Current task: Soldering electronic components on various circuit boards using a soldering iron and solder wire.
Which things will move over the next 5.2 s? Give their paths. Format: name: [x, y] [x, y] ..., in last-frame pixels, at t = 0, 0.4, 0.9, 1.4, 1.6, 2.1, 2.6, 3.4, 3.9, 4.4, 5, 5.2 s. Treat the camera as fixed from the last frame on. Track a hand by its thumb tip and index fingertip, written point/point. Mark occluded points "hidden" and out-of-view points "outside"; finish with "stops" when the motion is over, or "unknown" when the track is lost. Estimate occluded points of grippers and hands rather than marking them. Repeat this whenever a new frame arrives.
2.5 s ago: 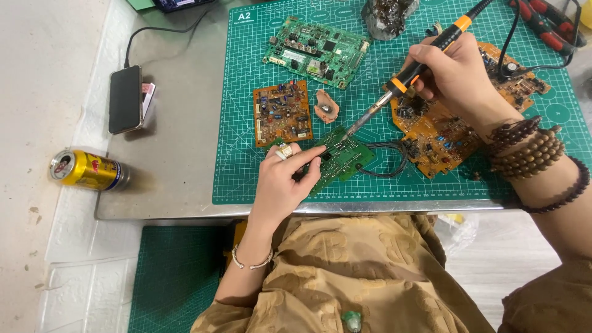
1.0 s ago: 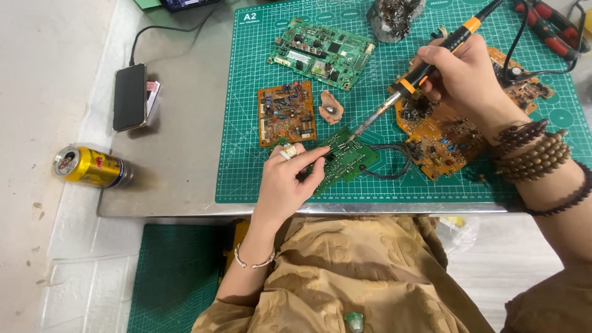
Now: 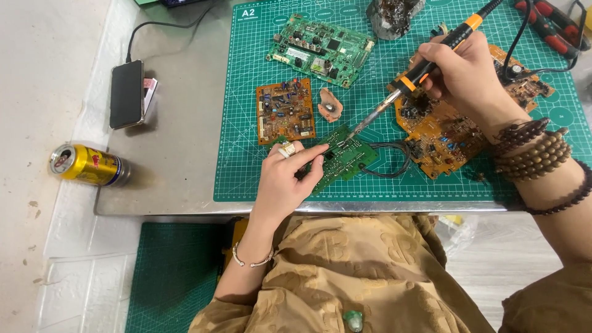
black and orange soldering iron: [415, 76] [417, 74] [415, 84] [409, 87] stops
right hand: [419, 46]/[414, 72] [422, 43]/[416, 67] [416, 54]/[412, 78] [411, 58]/[407, 80] stops

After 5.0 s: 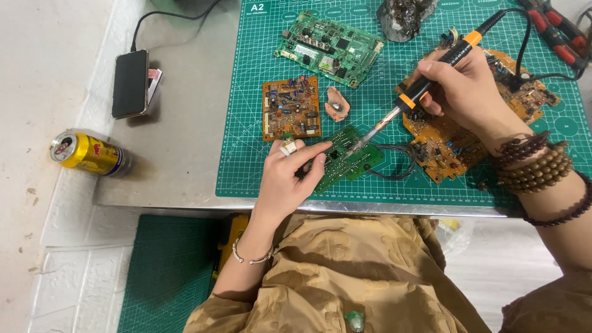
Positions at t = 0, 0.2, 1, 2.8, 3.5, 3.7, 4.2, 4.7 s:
black and orange soldering iron: [415, 92] [415, 91] [416, 90] [423, 91] [456, 61] [439, 77] [466, 67] [502, 34]
black tweezers: [306, 166] [306, 166] [306, 164] hidden [302, 155] [305, 169] [325, 122] [318, 93]
right hand: [420, 61]/[414, 85] [422, 62]/[414, 85] [417, 65]/[411, 82] [428, 63]/[419, 85] [469, 23]/[451, 51] [443, 43]/[435, 68] [473, 26]/[462, 64] outside/[511, 22]

